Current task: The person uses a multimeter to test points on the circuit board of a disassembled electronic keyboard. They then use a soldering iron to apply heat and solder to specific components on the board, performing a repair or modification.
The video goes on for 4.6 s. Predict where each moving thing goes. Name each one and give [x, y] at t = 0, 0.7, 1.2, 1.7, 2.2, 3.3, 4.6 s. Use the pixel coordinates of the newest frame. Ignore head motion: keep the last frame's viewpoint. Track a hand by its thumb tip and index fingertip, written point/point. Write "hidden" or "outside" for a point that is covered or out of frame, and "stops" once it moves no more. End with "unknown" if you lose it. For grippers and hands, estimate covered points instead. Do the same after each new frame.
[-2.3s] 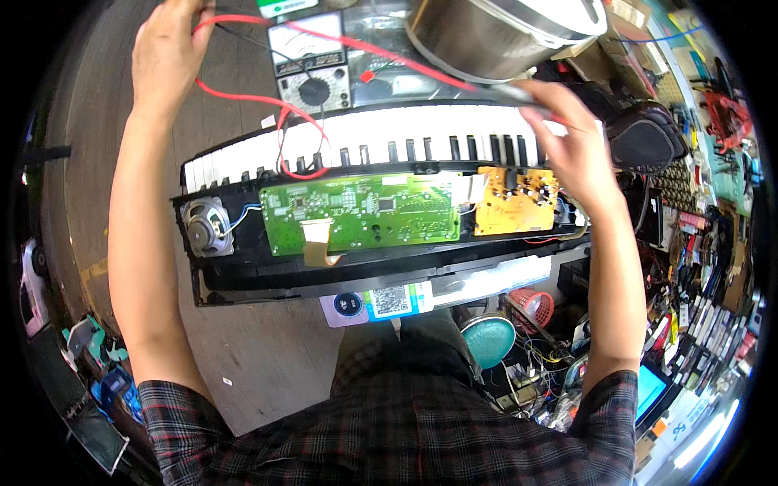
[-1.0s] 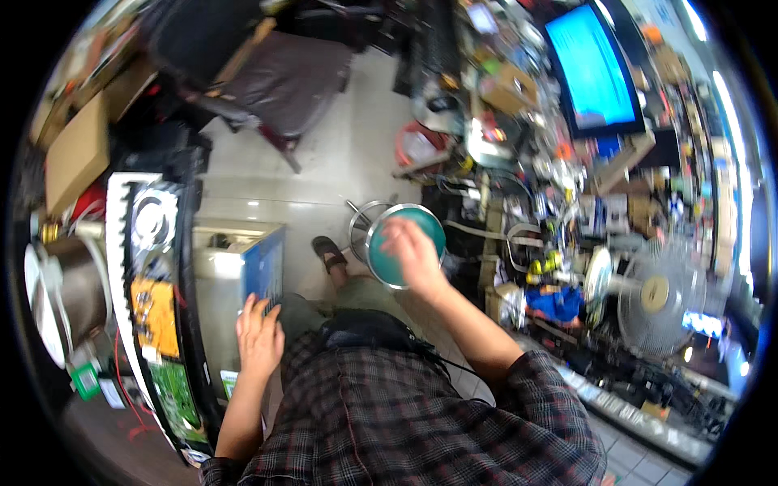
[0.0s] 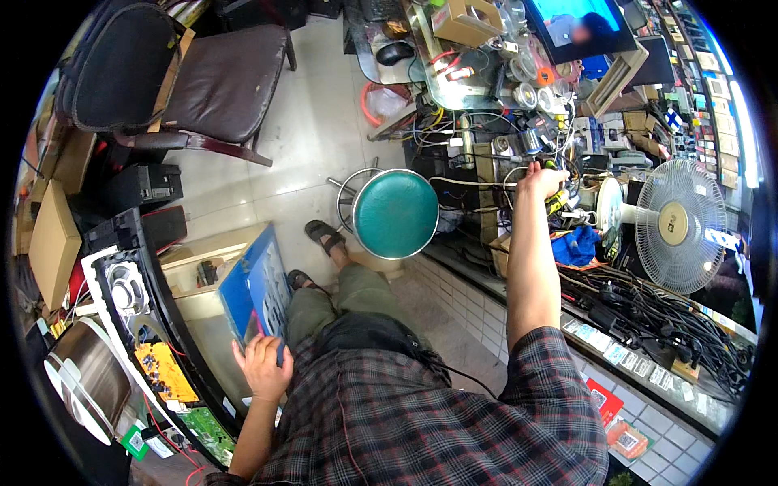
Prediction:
green and black soldering iron: [550, 170] [157, 443] [132, 405] [149, 406] [154, 429] [204, 430] [189, 425]
small red circuit module with wires: [158, 410] [158, 410] [158, 410] [175, 433] [203, 463] [255, 448] [226, 452]
left hand: [285, 350]/[279, 342] [281, 387]/[270, 376] [145, 422]/[144, 422] [154, 396]/[152, 396] [187, 462]/[191, 460] [252, 450]/[246, 445] [220, 450]/[221, 448]
right hand: [570, 174]/[551, 167] outside/[147, 445] [129, 432]/[123, 403] [146, 431]/[140, 398] [188, 458]/[158, 441] [239, 448]/[218, 450] [204, 446]/[190, 428]

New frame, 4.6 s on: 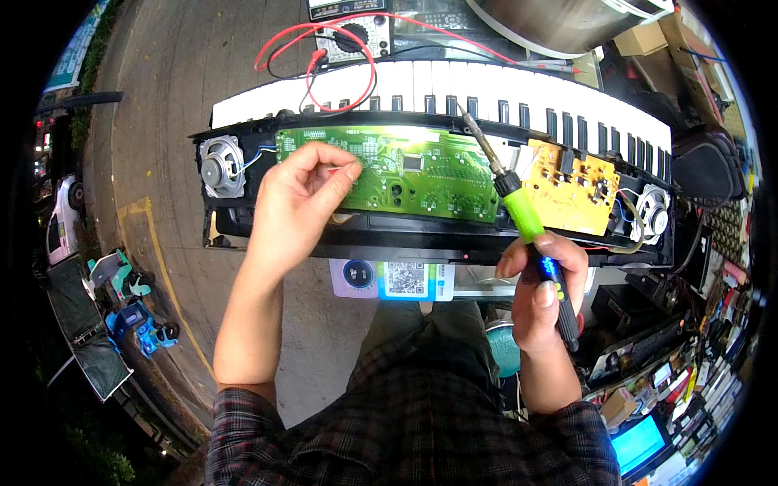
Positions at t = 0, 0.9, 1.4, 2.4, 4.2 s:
green and black soldering iron: [523, 214] [527, 253] [583, 316] [520, 425] [550, 449]
small red circuit module with wires: [337, 171] [324, 169] [336, 156] hidden hidden
left hand: [356, 170]/[354, 169] [340, 170]/[335, 152] [322, 154]/[312, 135] [554, 396]/[556, 389] [562, 436]/[567, 437]
right hand: [538, 293]/[537, 237] [559, 313]/[551, 263] [589, 367]/[591, 320] [511, 425]/[522, 426] [542, 450]/[550, 448]

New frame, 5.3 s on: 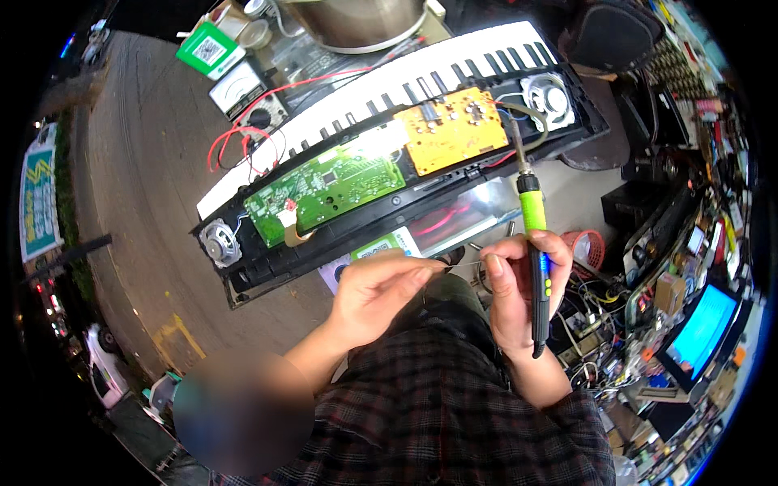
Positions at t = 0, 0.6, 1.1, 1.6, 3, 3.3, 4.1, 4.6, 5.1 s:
green and black soldering iron: [534, 216] [423, 213] [395, 191] [376, 204] stops
thin piece of solder wire: [447, 266] [390, 268] [307, 193] [306, 185] stops
left hand: [428, 276]/[440, 267] [377, 283]/[377, 265] [307, 204]/[299, 198] [306, 199]/[299, 191] stops
right hand: [486, 265]/[534, 232] [405, 271]/[418, 233] [417, 214]/[409, 187] [391, 227]/[386, 203] [389, 228]/[379, 203] [387, 228]/[378, 204] unknown

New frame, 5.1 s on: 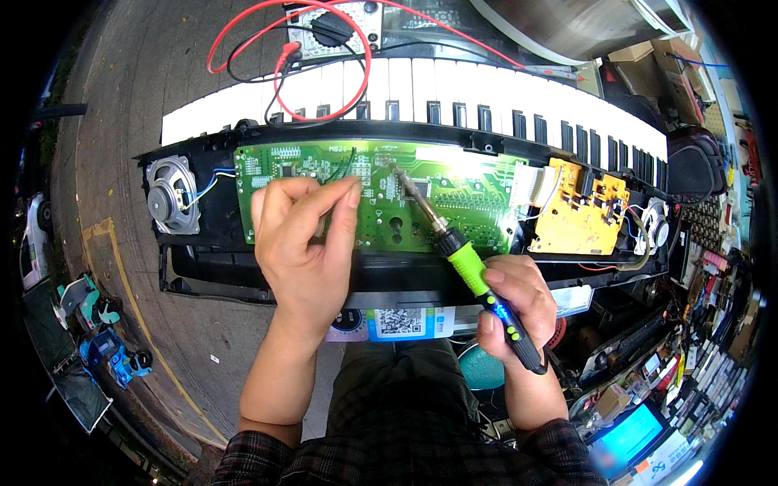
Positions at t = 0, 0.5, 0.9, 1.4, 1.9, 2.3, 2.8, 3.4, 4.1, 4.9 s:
green and black soldering iron: [466, 261] [466, 256] [460, 255] [457, 254] [456, 253] [460, 255] [458, 254] [469, 257] [475, 257] [484, 257]
small red circuit module with wires: [322, 190] [322, 190] [322, 190] [322, 190] [322, 190] [322, 190] [322, 190] [322, 190] [331, 201] [339, 217]
thin piece of solder wire: [370, 174] [370, 162] [370, 161] [370, 160] [369, 160] [368, 161] [349, 167] [323, 176] [228, 270] [228, 270]
right hand: [469, 307]/[486, 273] [466, 304]/[486, 267] [459, 303]/[480, 267] [458, 303]/[478, 266] [462, 303]/[479, 268] [463, 305]/[480, 268] [459, 304]/[477, 266] [469, 305]/[487, 268] [477, 306]/[495, 268] [486, 309]/[506, 266]

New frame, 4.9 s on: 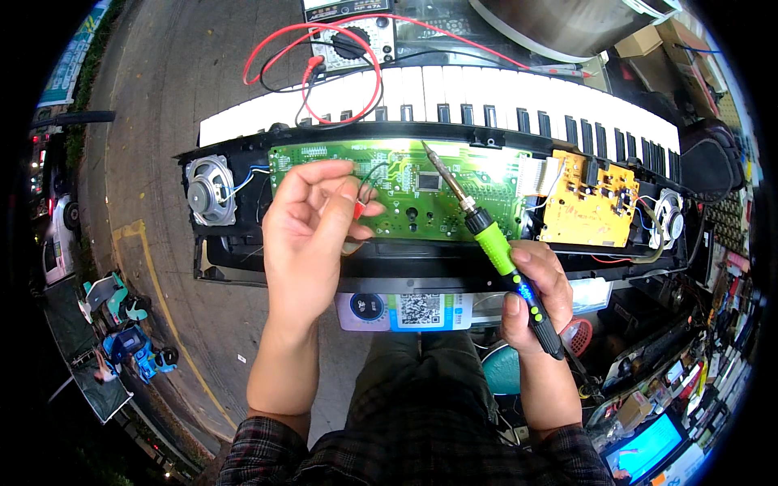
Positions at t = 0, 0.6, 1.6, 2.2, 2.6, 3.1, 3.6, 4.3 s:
green and black soldering iron: [492, 243] [522, 243] [481, 266] [464, 260] [465, 261] [463, 260] stops
small red circuit module with wires: [360, 207] [362, 200] [359, 175] [360, 175] [363, 178] [365, 183] [362, 185] [368, 188]
left hand: [344, 189]/[351, 168] [374, 205]/[361, 160] [377, 172]/[349, 125] [376, 171]/[343, 121] [378, 172]/[333, 119] [380, 173]/[347, 124] [385, 172]/[345, 121] [385, 173]/[354, 123]
right hand: [495, 293]/[513, 252] [489, 318]/[527, 262] [473, 322]/[486, 284] [462, 306]/[470, 276] stops

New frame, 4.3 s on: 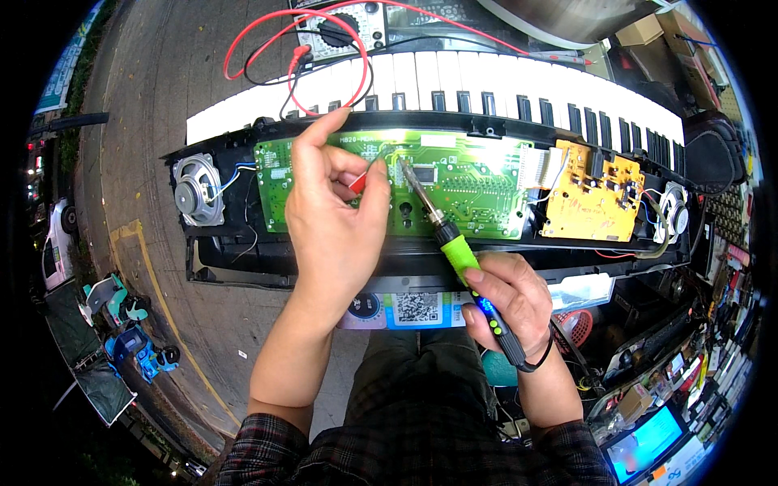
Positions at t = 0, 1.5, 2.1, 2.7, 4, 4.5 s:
small red circuit module with wires: [359, 183] [360, 187] [360, 187] [360, 187] [357, 182] [350, 166]

